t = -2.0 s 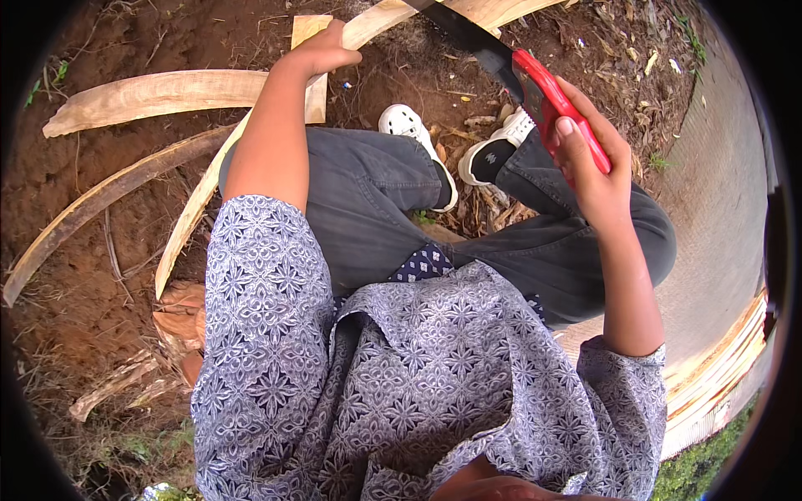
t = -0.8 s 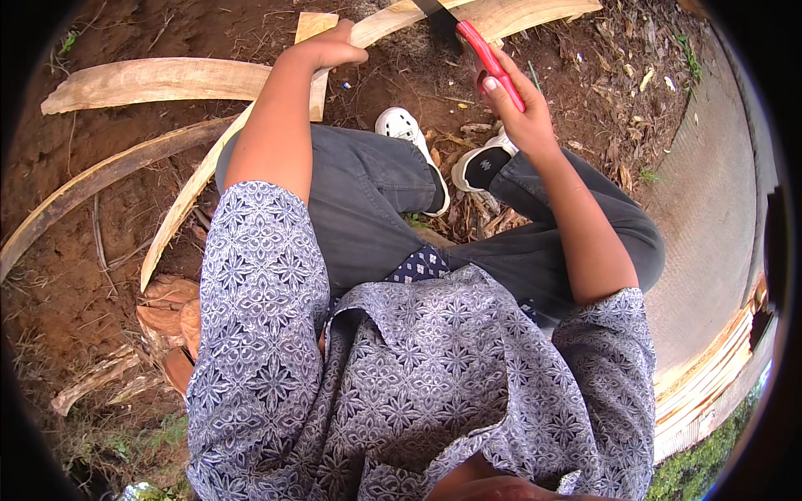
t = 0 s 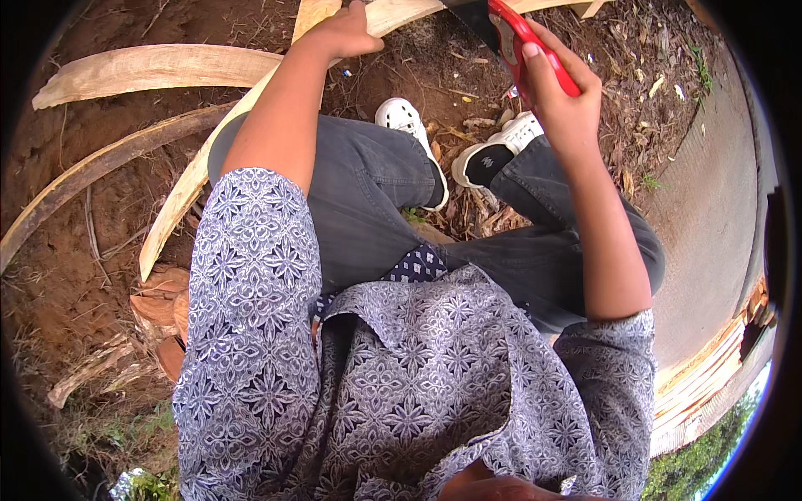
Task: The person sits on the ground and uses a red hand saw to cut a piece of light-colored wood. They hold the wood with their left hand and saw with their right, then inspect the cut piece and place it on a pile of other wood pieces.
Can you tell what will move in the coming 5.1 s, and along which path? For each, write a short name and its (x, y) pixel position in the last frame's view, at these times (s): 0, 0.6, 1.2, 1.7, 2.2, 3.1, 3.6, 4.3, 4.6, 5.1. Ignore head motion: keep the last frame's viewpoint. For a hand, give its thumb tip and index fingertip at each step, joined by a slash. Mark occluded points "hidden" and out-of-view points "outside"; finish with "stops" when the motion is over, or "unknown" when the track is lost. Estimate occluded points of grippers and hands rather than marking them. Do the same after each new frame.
red-handled hand saw: (499, 15) (544, 70) (488, 3) (495, 35) (485, 14) (498, 9) (622, 68) (521, 13) (511, 15) (512, 10)
long wooden plank with one pale and one dark face: (375, 18) (378, 23) (379, 19) (384, 22) (384, 20) (394, 32) (396, 1) (396, 29) (416, 21) (418, 19)
left hand: (372, 44)/(360, 17) (374, 45)/(372, 21) (376, 48)/(362, 22) (379, 47)/(362, 16) (405, 32)/(366, 12) (411, 13)/(371, 12) (368, 28)/(371, 7) (417, 53)/(377, 17) (411, 6)/(383, 7) (409, 5)/(384, 10)
right hand: (526, 47)/(526, 30) (574, 124)/(575, 91) (513, 35)/(515, 15) (516, 81)/(520, 51) (514, 53)/(514, 30) (512, 36)/(517, 18) (669, 20)/outside (547, 44)/(545, 21) (543, 54)/(541, 32) (540, 59)/(540, 37)

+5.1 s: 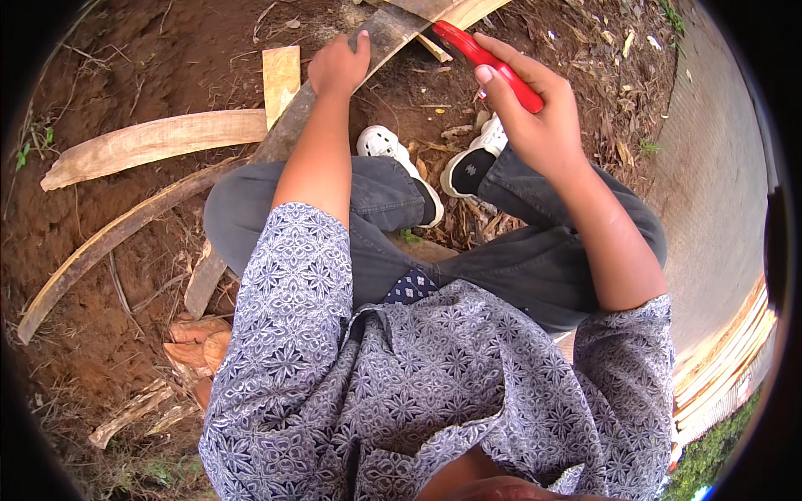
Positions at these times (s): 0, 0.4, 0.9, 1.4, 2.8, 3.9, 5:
red-handled hand saw: (444, 30) (451, 40) (403, 21) (446, 44) (428, 25) (431, 15) (456, 19)
left hand: (364, 34)/(344, 42) (367, 33)/(348, 44) (365, 28)/(350, 39) (364, 26)/(353, 38) (355, 25)/(347, 37) (384, 72)/(351, 42) (390, 71)/(359, 42)
right hand: (478, 74)/(479, 48) (486, 83)/(487, 54) (434, 47)/(440, 25) (473, 81)/(471, 54) (458, 61)/(454, 32) (431, 18)/(430, 1) (432, 19)/(434, 0)

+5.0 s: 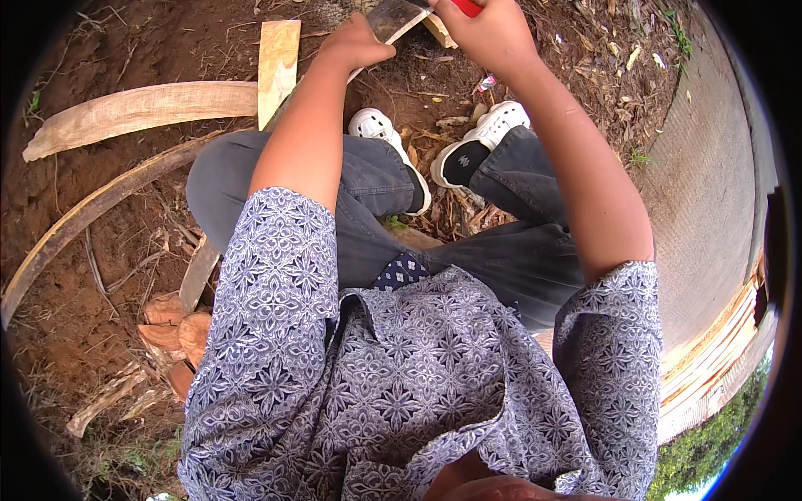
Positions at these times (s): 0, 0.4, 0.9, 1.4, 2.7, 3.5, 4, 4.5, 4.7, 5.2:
red-handled hand saw: (464, 6) (449, 5) (500, 24) outside outside (429, 2) outside outside outside (445, 8)
long wooden plank with one pale and one dark face: (383, 25) (379, 23) (374, 21) (375, 30) (364, 15) (384, 28) (382, 30) (367, 24) (379, 26) (376, 41)
left hand: (387, 56)/(357, 26) (382, 53)/(353, 25) (376, 49)/(354, 25) (380, 55)/(358, 32) (367, 34)/(363, 34) (371, 7)/(357, 23) (367, 7)/(355, 27) (372, 40)/(350, 18) (373, 39)/(363, 19) (373, 69)/(355, 20)
right hand: (440, 3)/outside (479, 41)/(475, 13) (541, 66)/(534, 32) (444, 4)/outside (485, 46)/(483, 14) (451, 36)/(452, 7) outside outside outside (476, 33)/(474, 11)

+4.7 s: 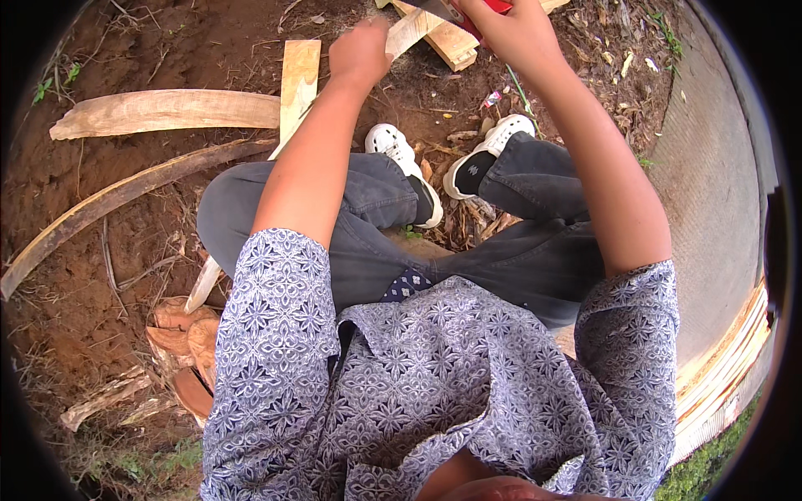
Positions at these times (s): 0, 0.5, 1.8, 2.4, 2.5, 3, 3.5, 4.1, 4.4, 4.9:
red-handled hand saw: (461, 13) (454, 23) (420, 32) (444, 38) (411, 16) (409, 14) (415, 17) (458, 34) (426, 13) (433, 44)
long wooden plank with one pale and one dark face: (393, 43) (391, 57) (381, 51) (373, 68) (379, 67) (380, 61) (380, 63) (389, 57) (391, 50) (388, 43)
left hand: (389, 55)/(379, 36) (388, 84)/(371, 37) (374, 28)/(358, 42) (376, 29)/(364, 41) (381, 26)/(368, 39) (383, 23)/(368, 38) (379, 24)/(368, 44) (383, 21)/(366, 41) (384, 10)/(367, 31) (378, 17)/(365, 35)
right hand: outside (482, 46)/(480, 26) (442, 71)/(444, 39) (475, 74)/(474, 39) (431, 39)/(436, 16) (429, 50)/(431, 22) (438, 47)/(439, 25) (498, 60)/(494, 37) (425, 3)/outside (454, 91)/(456, 59)

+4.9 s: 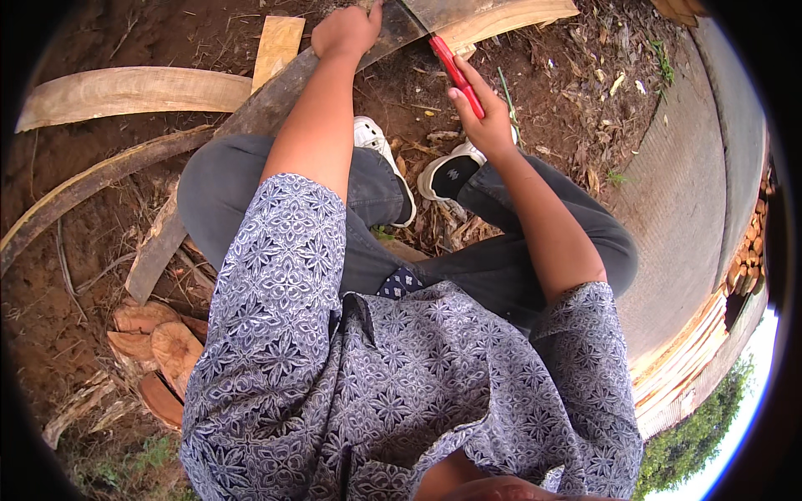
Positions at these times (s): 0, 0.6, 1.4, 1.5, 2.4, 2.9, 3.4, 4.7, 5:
red-handled hand saw: (436, 43) (478, 47) (455, 19) (449, 26) (442, 25) (451, 9) (440, 11) (406, 7) (404, 17)
long wooden plank with one pale and one dark face: (382, 34) (384, 38) (396, 36) (397, 36) (377, 45) (374, 32) (378, 41) (360, 45) (365, 46)
left hand: (377, 6)/(358, 23) (373, 3)/(358, 25) (386, 2)/(368, 22) (388, 1)/(370, 21) (393, 7)/(362, 2) (369, 50)/(372, 28) (381, 60)/(363, 41) (362, 19)/(333, 41) (361, 19)/(337, 41)
right hand: (450, 92)/(456, 61) (503, 92)/(506, 62) (463, 32)/(463, 17) (437, 15)/(440, 1) (455, 66)/(460, 48) (454, 37)/(464, 23) (450, 42)/(456, 28) (422, 38)/(425, 16) (421, 62)/(427, 34)

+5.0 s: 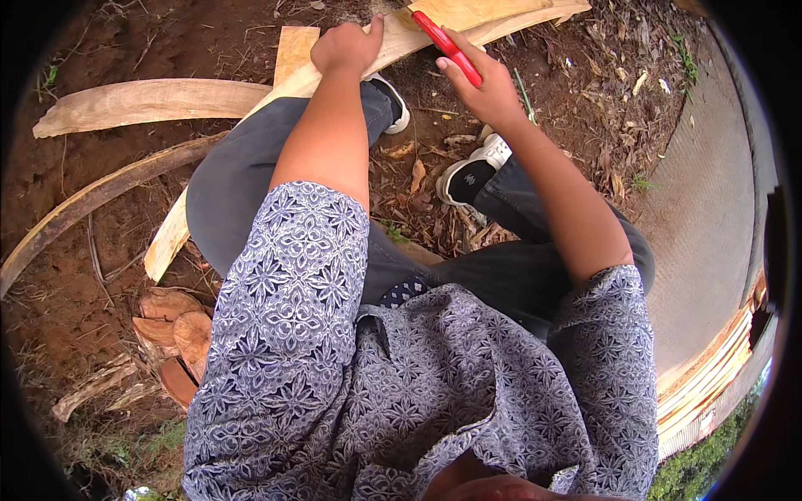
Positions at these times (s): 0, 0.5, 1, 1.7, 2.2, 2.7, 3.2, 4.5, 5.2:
red-handled hand saw: (420, 19) (449, 13) (481, 39) (461, 8) (469, 28) (529, 65) (491, 33) (473, 25) (460, 13)
long wooden plank with one pale and one dark face: (386, 46) (395, 36) (399, 38) (400, 40) (396, 40) (403, 38) (399, 42) (402, 37) (389, 34)
left hand: (379, 19)/(357, 41) (386, 15)/(362, 35) (390, 6)/(366, 31) (389, 12)/(365, 35) (387, 6)/(364, 32) (392, 7)/(368, 31) (391, 11)/(365, 29) (392, 11)/(368, 30) (380, 13)/(358, 32)
right hand: (439, 65)/(445, 35) (474, 47)/(476, 27) (510, 77)/(512, 52) outside (500, 65)/(502, 42) (567, 113)/(568, 85) (494, 33)/(492, 18) (502, 55)/(506, 33) (467, 16)/(469, 7)

